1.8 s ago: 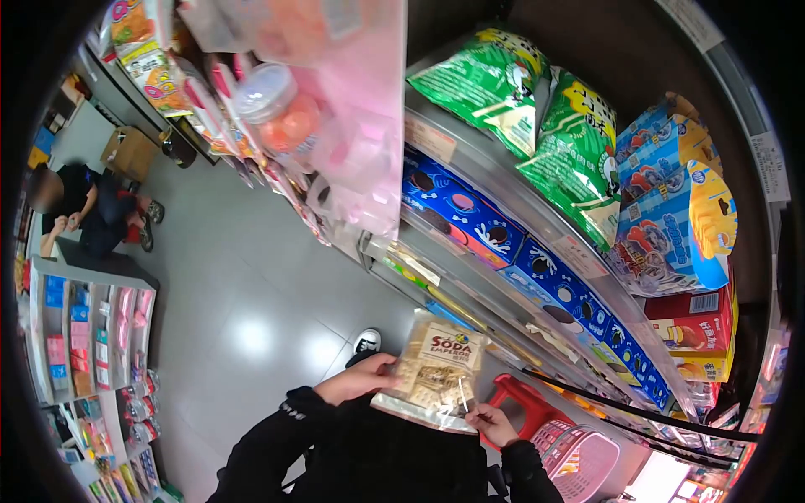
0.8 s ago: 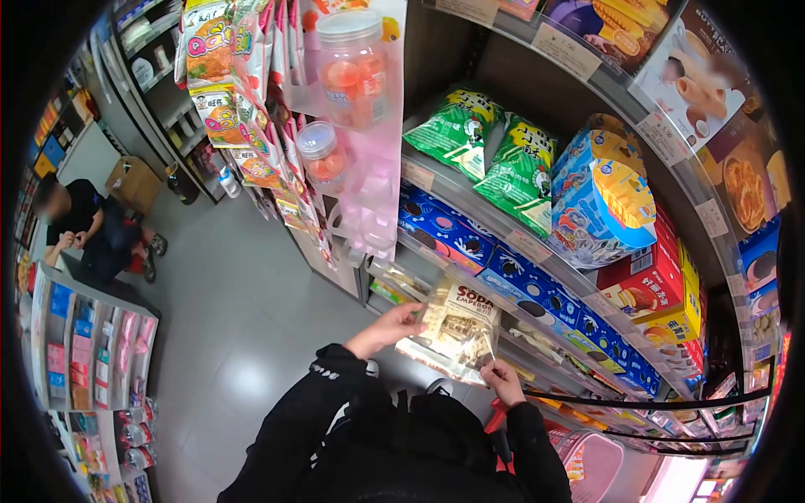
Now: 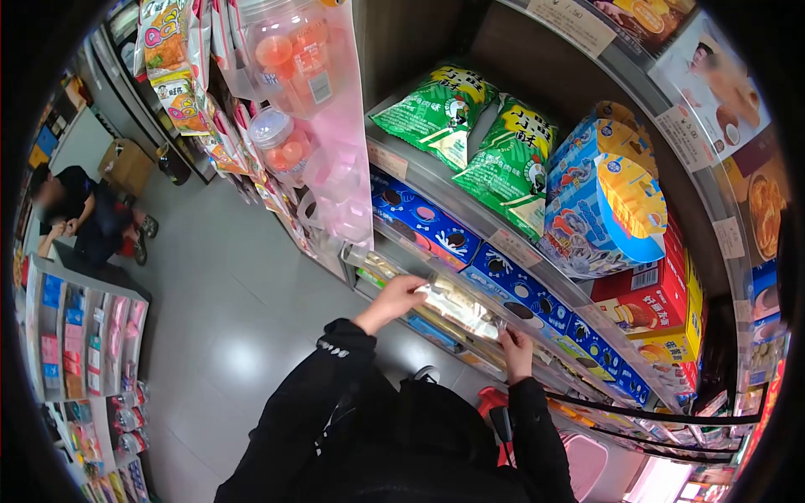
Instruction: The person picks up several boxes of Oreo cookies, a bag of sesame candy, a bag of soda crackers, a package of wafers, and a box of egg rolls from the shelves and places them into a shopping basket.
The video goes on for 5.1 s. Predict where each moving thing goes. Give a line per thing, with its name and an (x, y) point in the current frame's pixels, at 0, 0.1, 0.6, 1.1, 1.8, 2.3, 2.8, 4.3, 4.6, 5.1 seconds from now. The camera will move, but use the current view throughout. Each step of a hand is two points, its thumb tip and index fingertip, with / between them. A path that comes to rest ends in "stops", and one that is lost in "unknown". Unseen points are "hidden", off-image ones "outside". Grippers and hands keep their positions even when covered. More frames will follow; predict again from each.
clear and cream bag of soda crackers: hidden hidden hidden hidden hidden (400, 300) (393, 342) (412, 285) (407, 275) (409, 267)
left hand: (424, 297)/(429, 287) (429, 286)/(430, 276) (436, 273)/(437, 265) (393, 308)/(398, 296) (313, 358)/(315, 353) (336, 313)/(344, 317) (355, 357)/(361, 353) (371, 294)/(377, 276) (367, 290)/(372, 280) (375, 261)/(377, 261)
right hand: (498, 334)/(497, 331) (499, 332)/(499, 325) (498, 329)/(503, 322) (460, 347)/(464, 335) (408, 284)/(421, 282) (423, 332)/(422, 336) (427, 387)/(426, 389) (453, 318)/(454, 324) (456, 300)/(452, 307) (451, 288)/(450, 287)

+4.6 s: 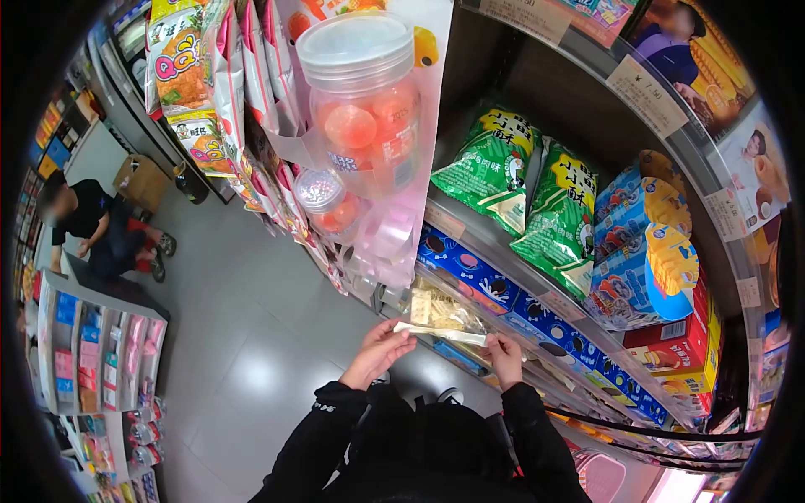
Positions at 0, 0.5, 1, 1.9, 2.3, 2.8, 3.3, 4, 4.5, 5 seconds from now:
clear and cream bag of soda crackers: (443, 314) (443, 305) (441, 300) (438, 292) stops
left hand: (404, 331)/(407, 320) (409, 299)/(411, 298) (421, 314)/(415, 286) (385, 372)/(392, 364) (443, 431)/(451, 423) outside outside (596, 480)/(594, 478) (588, 489)/(587, 487) (577, 495)/(578, 489)
right hand: (490, 337)/(485, 343) (484, 324)/(483, 323) (461, 322)/(464, 312) (459, 420)/(457, 408) (503, 495)/(505, 481) outside outside outside (588, 494)/(593, 487) (571, 490)/(574, 482)

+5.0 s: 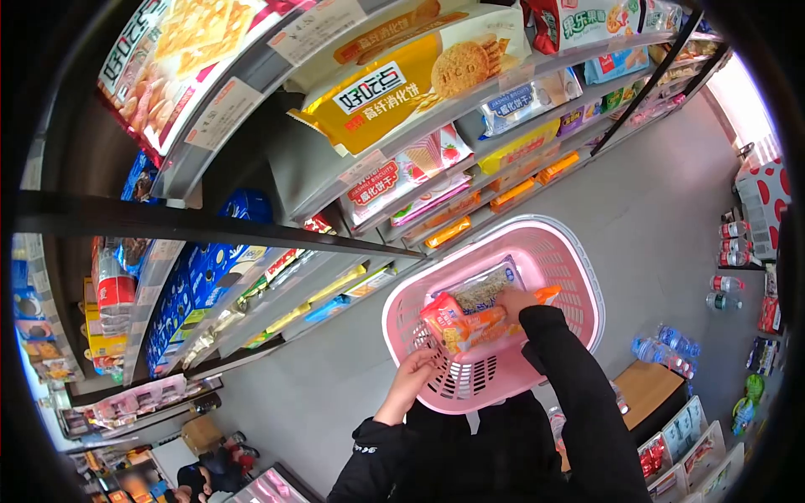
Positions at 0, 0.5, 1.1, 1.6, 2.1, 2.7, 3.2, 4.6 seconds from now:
orange and white wafer package: (488, 321) (477, 335) (432, 407) (340, 408) (280, 340) (305, 288) (309, 280) (309, 280)
left hand: (432, 366)/(437, 352) (450, 380)/(439, 344) (385, 438)/(394, 410) (311, 409)/(324, 394) (270, 352)/(276, 349) (278, 296)/(279, 294) (283, 297)/(284, 291) (370, 373)/(378, 364)
right hand: (506, 319)/(499, 305) (492, 346)/(477, 324) (520, 367)/(514, 353) (401, 413)/(403, 401) (324, 326)/(331, 327) (345, 265)/(346, 258) (342, 280)/(342, 265) (447, 339)/(478, 296)

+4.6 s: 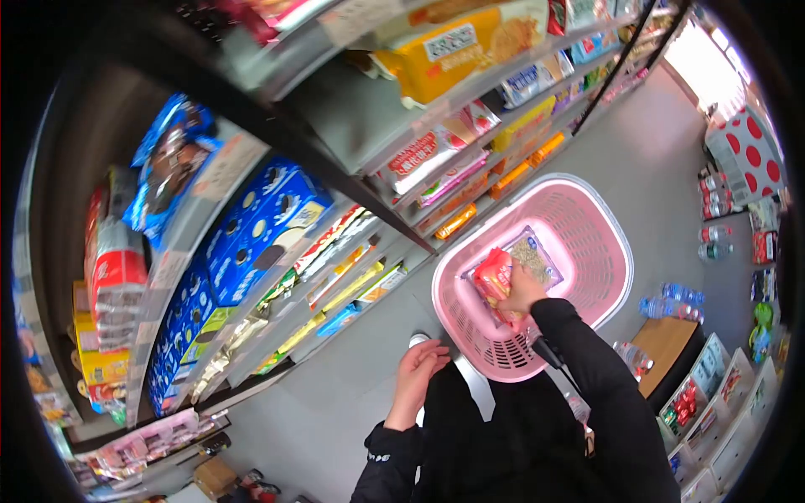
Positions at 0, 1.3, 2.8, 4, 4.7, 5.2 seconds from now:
small red snack packet: (497, 282) (279, 343) (282, 324) stops
clear bag of sesame candy with blue print: (528, 263) (528, 263) (512, 276) (516, 286) (574, 267) (521, 313)
left hand: (434, 352)/(438, 341) (264, 355)/(270, 349) (454, 332)/(460, 319) (496, 316)/(492, 300) (538, 312)/(517, 255) (507, 372)/(501, 339)
right hand: (498, 306)/(517, 259) (298, 338)/(298, 330) (543, 272)/(549, 265) (551, 268)/(550, 268) (642, 243)/(639, 234) (651, 220)/(646, 146)

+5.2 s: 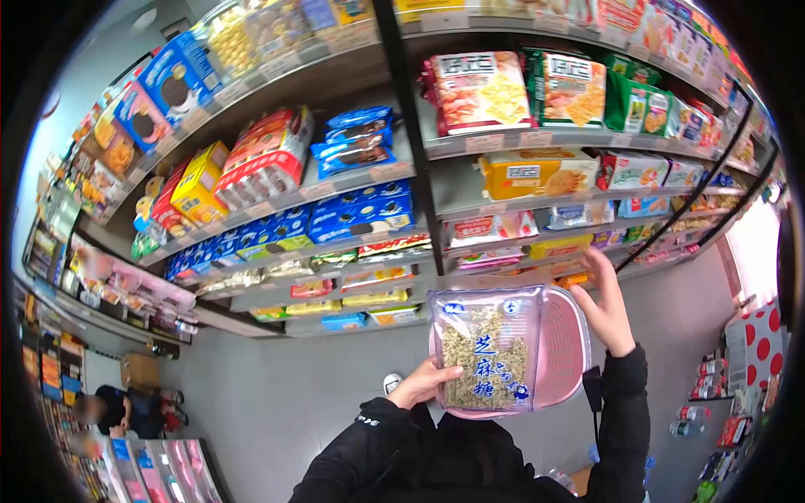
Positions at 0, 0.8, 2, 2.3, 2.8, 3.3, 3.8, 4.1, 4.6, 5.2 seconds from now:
clear bag of sesame candy with blue print: (487, 350) (289, 397) (245, 313) (253, 306) (269, 305) hidden hidden hidden (263, 298) (263, 298)
left hand: (460, 369)/(466, 356) (268, 415)/(282, 407) (239, 321)/(243, 320) (244, 306)/(250, 308) (254, 299)/(257, 297) (256, 307)/(259, 304) (229, 334)/(236, 331) (235, 333)/(241, 329) (292, 359)/(300, 353) (332, 357)/(340, 356)
right hand: (574, 295)/(585, 257) (313, 421)/(313, 410) (259, 312)/(263, 311) (268, 305)/(272, 303) (285, 299)/(284, 295) (277, 307)/(281, 302) (248, 322)/(251, 320) (264, 334)/(268, 328) (356, 404)/(360, 395) (383, 400)/(385, 397)

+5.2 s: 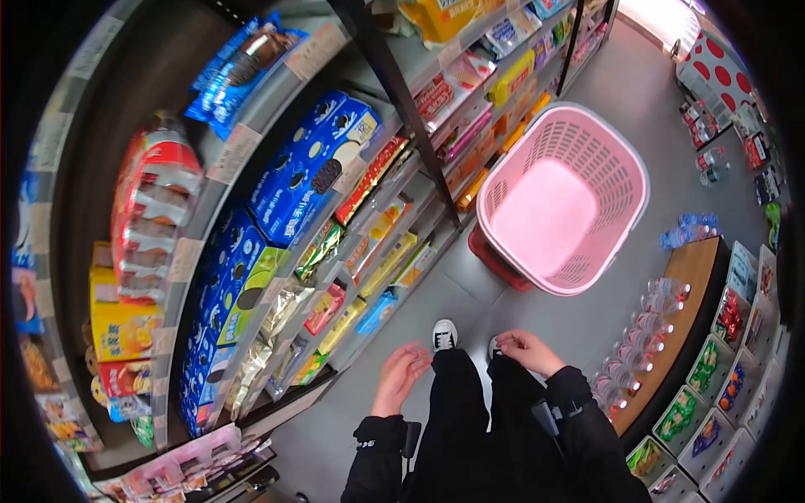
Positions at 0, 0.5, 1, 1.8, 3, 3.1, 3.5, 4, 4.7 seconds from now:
yellow pastry package: (389, 264) (389, 264) (389, 264) (387, 265) (501, 254) (528, 236) (578, 199) (549, 214) (543, 213)
left hand: (412, 354)/(418, 345) (370, 324)/(377, 318) (364, 303)/(363, 301) (362, 274)/(362, 271) (444, 306)/(450, 301) (473, 294)/(475, 286) (562, 228)/(564, 229) (546, 221)/(541, 220) (544, 214)/(530, 212)
right hand: (503, 346)/(499, 341) (449, 314)/(446, 308) (437, 276)/(443, 271) (401, 241)/(408, 237) (557, 258)/(568, 235) (588, 232)/(596, 217) (611, 168)/(615, 169) (581, 196)/(581, 194) (562, 191)/(558, 181)

